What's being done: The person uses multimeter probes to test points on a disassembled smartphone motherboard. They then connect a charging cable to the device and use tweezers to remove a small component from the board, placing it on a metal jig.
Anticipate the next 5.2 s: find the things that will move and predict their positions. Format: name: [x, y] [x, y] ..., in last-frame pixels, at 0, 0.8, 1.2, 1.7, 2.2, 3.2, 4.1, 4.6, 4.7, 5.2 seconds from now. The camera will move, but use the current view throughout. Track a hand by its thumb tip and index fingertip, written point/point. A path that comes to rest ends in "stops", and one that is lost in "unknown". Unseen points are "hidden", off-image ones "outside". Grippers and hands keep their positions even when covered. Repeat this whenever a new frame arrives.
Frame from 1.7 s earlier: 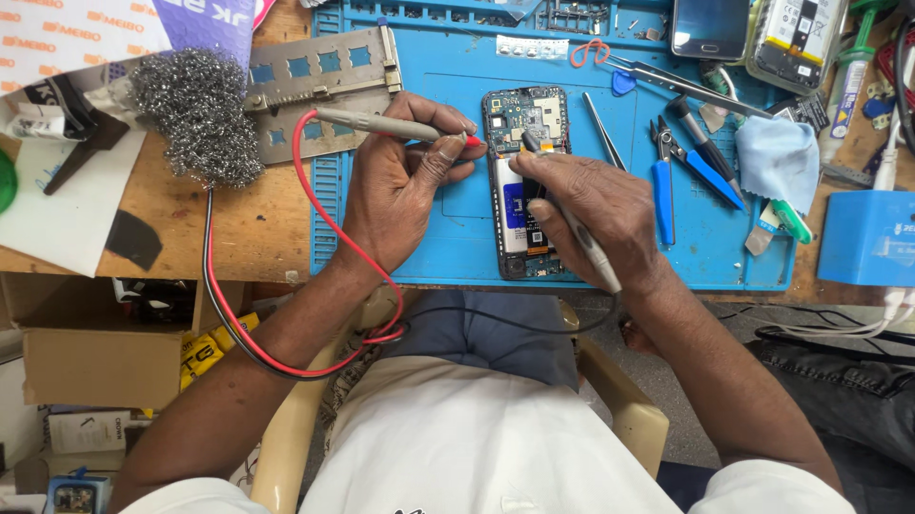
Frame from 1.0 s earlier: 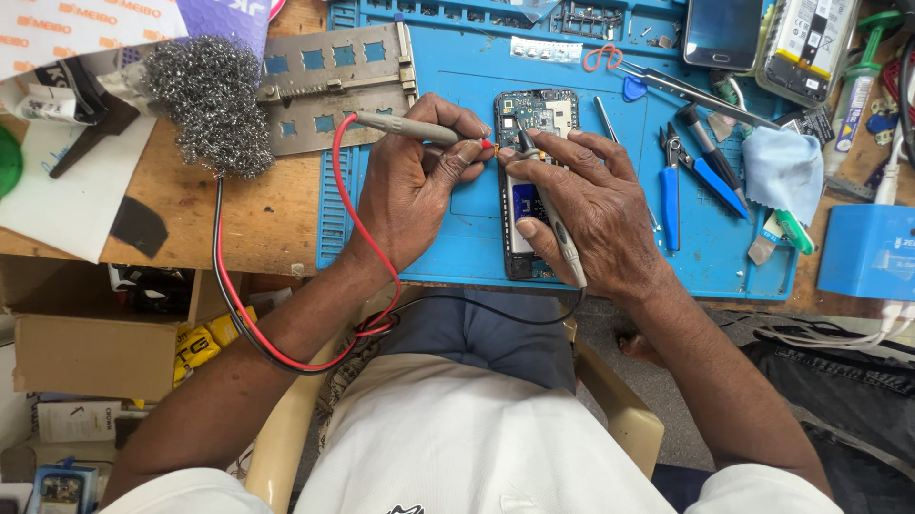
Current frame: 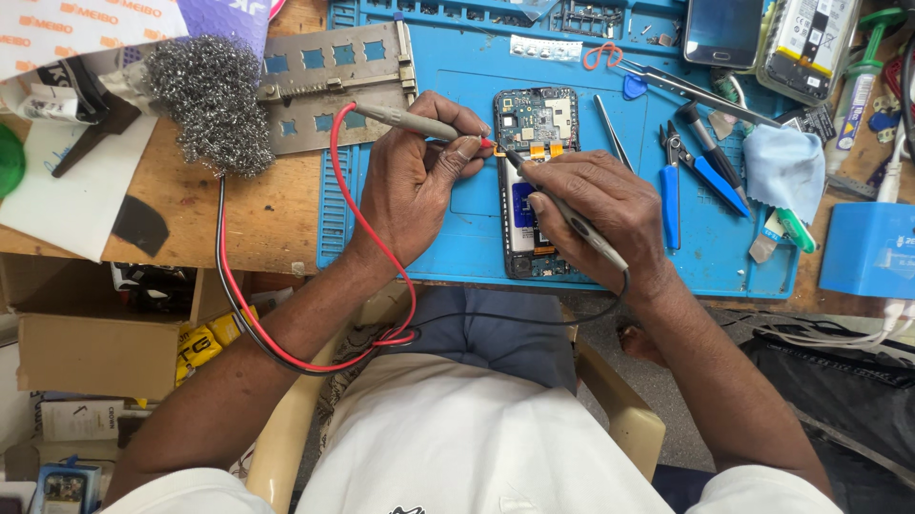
grey multimeter probe with red lead: [422, 126] [419, 124] [418, 120] [430, 118] [411, 87] hidden hidden hidden hidden hidden
grey multimeter probe with black lead: [569, 214] [564, 213] [563, 213] [563, 215] [585, 267] hidden hidden hidden hidden hidden
white charging cable: [844, 343] [844, 343] [844, 343] [844, 343] [844, 343] [844, 343] [784, 389] [775, 307] [733, 317] outside
left hand: [477, 135]/[478, 138] [473, 136]/[477, 135] [472, 134]/[473, 134] [475, 130]/[478, 133] [473, 85]/[471, 97] [347, 247]/[348, 199] [618, 380]/[664, 343] [634, 364]/[660, 335] [634, 365]/[661, 341] [666, 379]/[658, 384]
right hand: [534, 196]/[529, 166] [525, 198]/[519, 171] [526, 198]/[518, 170] [532, 194]/[522, 165] [540, 208]/[539, 193] [652, 292]/[696, 271] [686, 387]/[672, 368] [785, 282]/[788, 270] [717, 295]/[721, 295] outside

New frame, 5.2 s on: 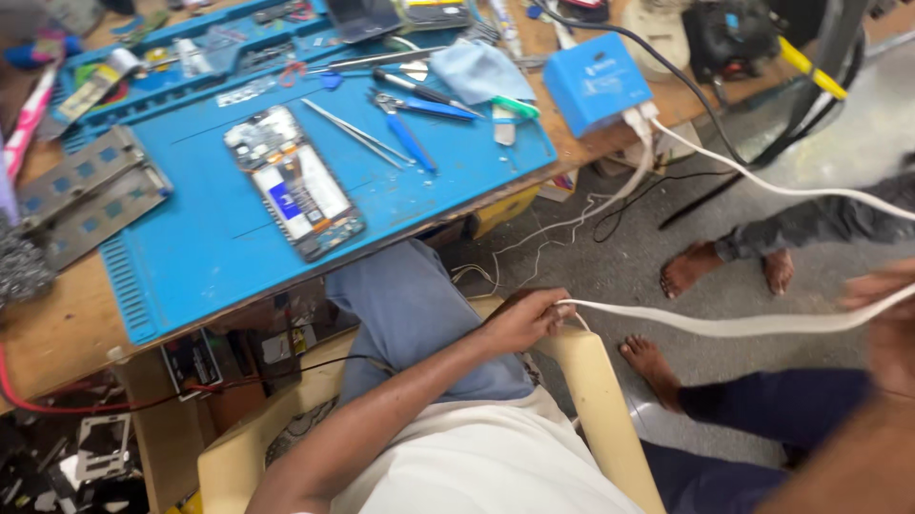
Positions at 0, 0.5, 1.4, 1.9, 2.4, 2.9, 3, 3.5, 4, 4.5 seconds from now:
disassembled smartphone: [293, 183] [293, 183] [293, 183] [293, 183] [337, 191] [339, 191] [339, 192] [339, 193] [335, 192] [331, 189]
white charging cable: [801, 324] [647, 289] [610, 359] [608, 351] [614, 374] [610, 384] [610, 383] [609, 381] [618, 385] [629, 366]
small blue-green charging circuit board: [336, 233] [336, 233] [336, 233] [336, 233] [395, 237] [397, 236] [398, 235] [398, 235] [392, 238] [389, 235]
left hand: [590, 308]/[589, 316] [612, 408]/[634, 401] [347, 275]/[307, 207] [359, 294]/[319, 229] [384, 283]/[384, 237] [383, 278]/[387, 240] [384, 277]/[388, 239] [386, 278]/[388, 242] [394, 261]/[374, 245] [390, 255]/[370, 237]
right hand: outside/[893, 273] [667, 268]/[650, 235] [426, 224]/[413, 201] [443, 247]/[456, 200] [443, 264]/[437, 264] [428, 258]/[421, 267] [429, 257]/[422, 265] [429, 259]/[419, 266] [462, 251]/[455, 256] [442, 225]/[439, 206]

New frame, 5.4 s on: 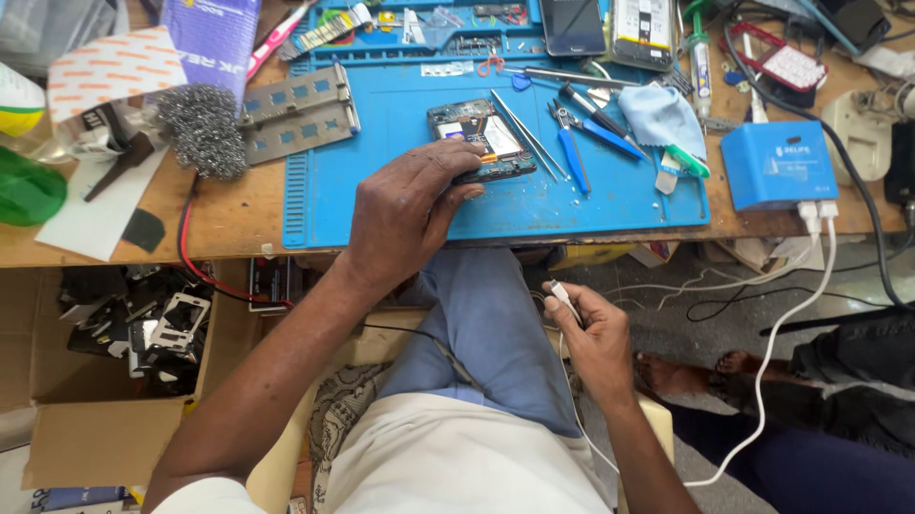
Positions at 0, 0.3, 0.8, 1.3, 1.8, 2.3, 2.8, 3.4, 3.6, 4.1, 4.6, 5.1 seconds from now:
disassembled smartphone: [480, 140] [480, 133] [479, 142] [481, 176] stops
white charging cable: [715, 477] [716, 474] [718, 474] [719, 477] [710, 378] [771, 273] stops
small blue-green charging circuit board: [503, 170] [503, 156] [504, 171] [513, 233] [513, 233] [513, 233] [513, 233] [513, 233] [513, 233] [513, 233] [514, 246] [517, 246]
left hand: [477, 189]/[474, 158] [475, 175]/[472, 144] [478, 193]/[475, 163] [491, 265]/[486, 230] [451, 343]/[440, 327] [417, 354]/[433, 340] [333, 304]/[339, 280] [433, 244]/[431, 203] [386, 240]/[364, 207] [421, 246]/[418, 203] [494, 281]/[491, 226] [495, 281]/[493, 228]
right hand: [547, 301]/[547, 284] [547, 304]/[547, 286] [545, 305]/[545, 290] [539, 309]/[543, 296] [532, 313]/[544, 269] [463, 382]/[459, 361] [567, 276]/[563, 258] [557, 205]/[557, 169] [622, 176]/[629, 159] [561, 202]/[554, 181] [549, 252]/[529, 226] [546, 261]/[520, 238]

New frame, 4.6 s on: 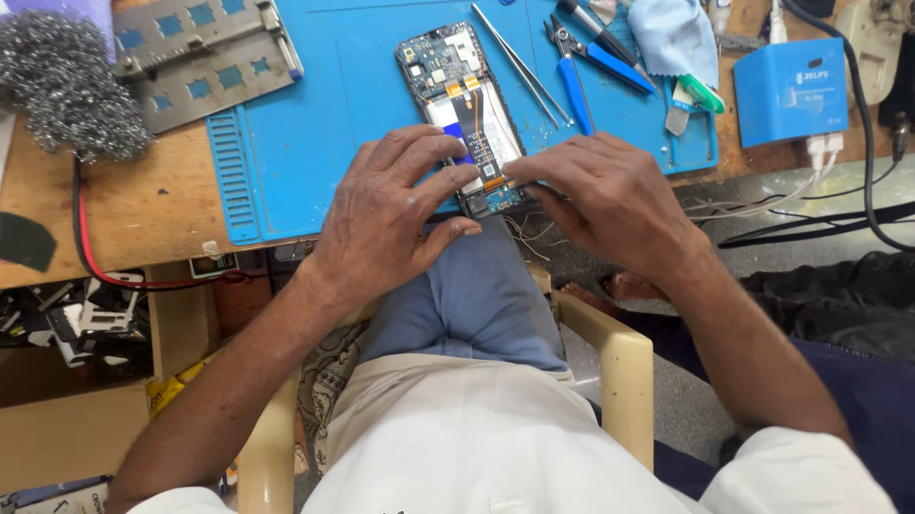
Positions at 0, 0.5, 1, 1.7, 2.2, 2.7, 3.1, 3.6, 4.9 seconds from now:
disassembled smartphone: [462, 120] [462, 118] [464, 117] [454, 65] [453, 68] stops
black and silver precision screwdriver: [599, 31] [599, 31] [599, 31] [594, 24] [586, 53] [575, 94] [546, 109] [524, 102] [528, 72]
small blue-green charging circuit board: [503, 198] [504, 197] [504, 195] [489, 142] [490, 145] [491, 151] [489, 153] [496, 149] [496, 149]
left hand: [478, 235]/[471, 172] [479, 234]/[472, 173] [479, 231]/[476, 172] [451, 167]/[454, 114] [437, 171]/[435, 125] [470, 223]/[472, 165] [472, 224]/[475, 164] [459, 191]/[470, 144] [521, 125]/[536, 34]
right hand: [537, 196]/[516, 170] [532, 205]/[502, 181] [523, 183]/[506, 160] [603, 59]/[603, 38] outside [533, 122]/[636, 11] [519, 136]/[583, 63] [505, 132]/[543, 50] [512, 104]/[531, 34]

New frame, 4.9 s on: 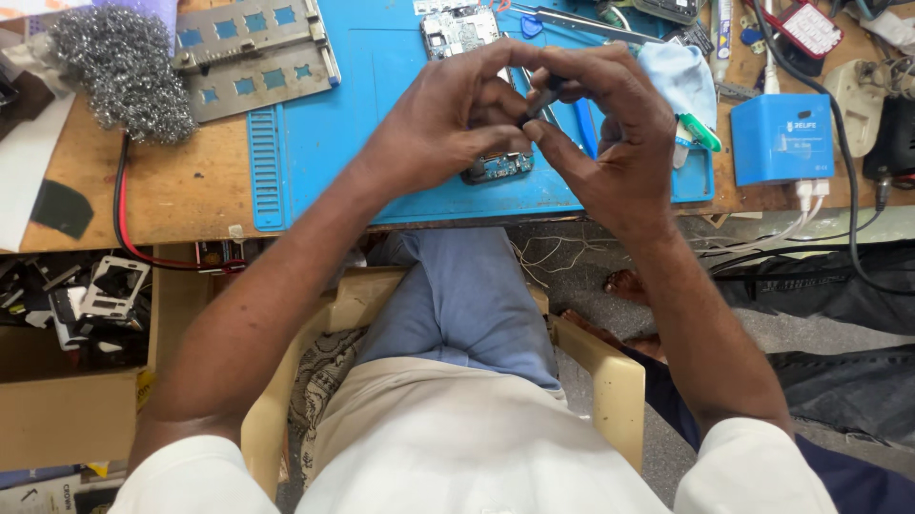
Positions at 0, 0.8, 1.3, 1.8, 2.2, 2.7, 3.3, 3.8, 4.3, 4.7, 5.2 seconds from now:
black and silver precision screwdriver: [545, 97] [544, 118] [620, 103] [648, 87] [615, 90] stops
steel tweezers: [532, 83] [532, 83] [532, 83] [532, 83] [532, 83] [532, 73] [604, 105] [592, 105] [588, 105] [580, 101] [579, 102]
left hand: [534, 146]/[553, 66] [480, 153]/[484, 151] [486, 150]/[487, 148] [489, 153]/[484, 130] [391, 120]/[377, 117] [483, 192]/[500, 163] [489, 186]/[496, 174] [492, 188]/[496, 174] [493, 189]/[496, 175] [491, 184]/[497, 175] [488, 182]/[497, 172]
right hand: [527, 126]/[550, 64] [521, 149]/[567, 39] [576, 122]/[676, 32] [629, 111]/[645, 21] [561, 151]/[554, 142] [553, 118]/[548, 84] [576, 134]/[595, 104] [568, 130]/[585, 105] [567, 128]/[582, 103] [564, 123]/[576, 96] [565, 119]/[575, 94]

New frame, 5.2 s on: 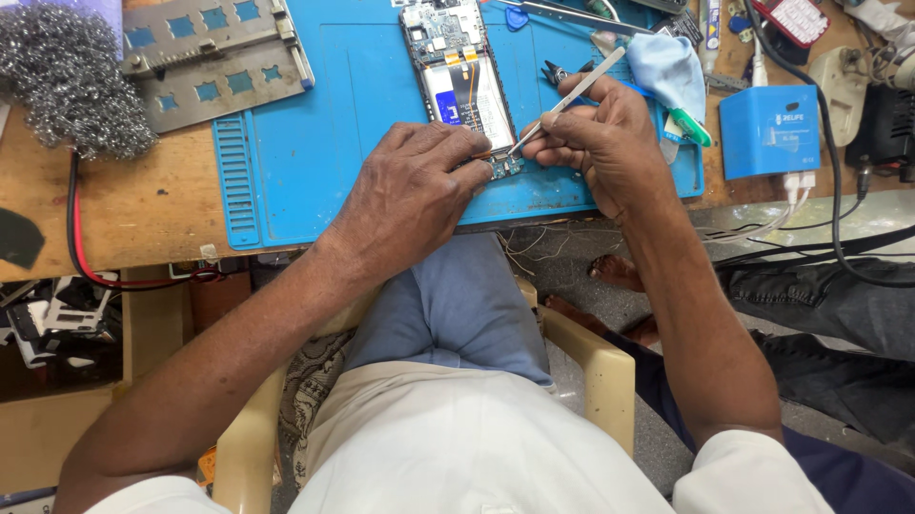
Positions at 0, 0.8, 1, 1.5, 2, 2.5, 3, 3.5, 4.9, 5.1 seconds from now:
steel tweezers: [568, 99] [586, 113] [574, 109] [587, 117] [592, 117] [642, 165] [579, 121] [610, 130] [538, 188] [600, 154]
small blue-green charging circuit board: [505, 166] [505, 166] [504, 166] [502, 166] [497, 163] [501, 162] [514, 149] [487, 131] [476, 121] [475, 110]
left hand: [474, 182]/[483, 171] [476, 181]/[483, 170] [473, 184]/[481, 173] [477, 186]/[481, 167] [478, 178]/[473, 166] [459, 168]/[462, 155] [460, 145]/[475, 132] [455, 144]/[462, 126] [449, 130]/[451, 122] [448, 121]/[450, 107]
right hand: [551, 112]/[560, 84] [557, 130]/[578, 103] [554, 123]/[566, 99] [559, 133]/[579, 108] [565, 129]/[584, 105] [613, 158]/[613, 150] [526, 149]/[518, 154] [562, 129]/[545, 124] [519, 179]/[518, 155] [609, 156]/[585, 128]

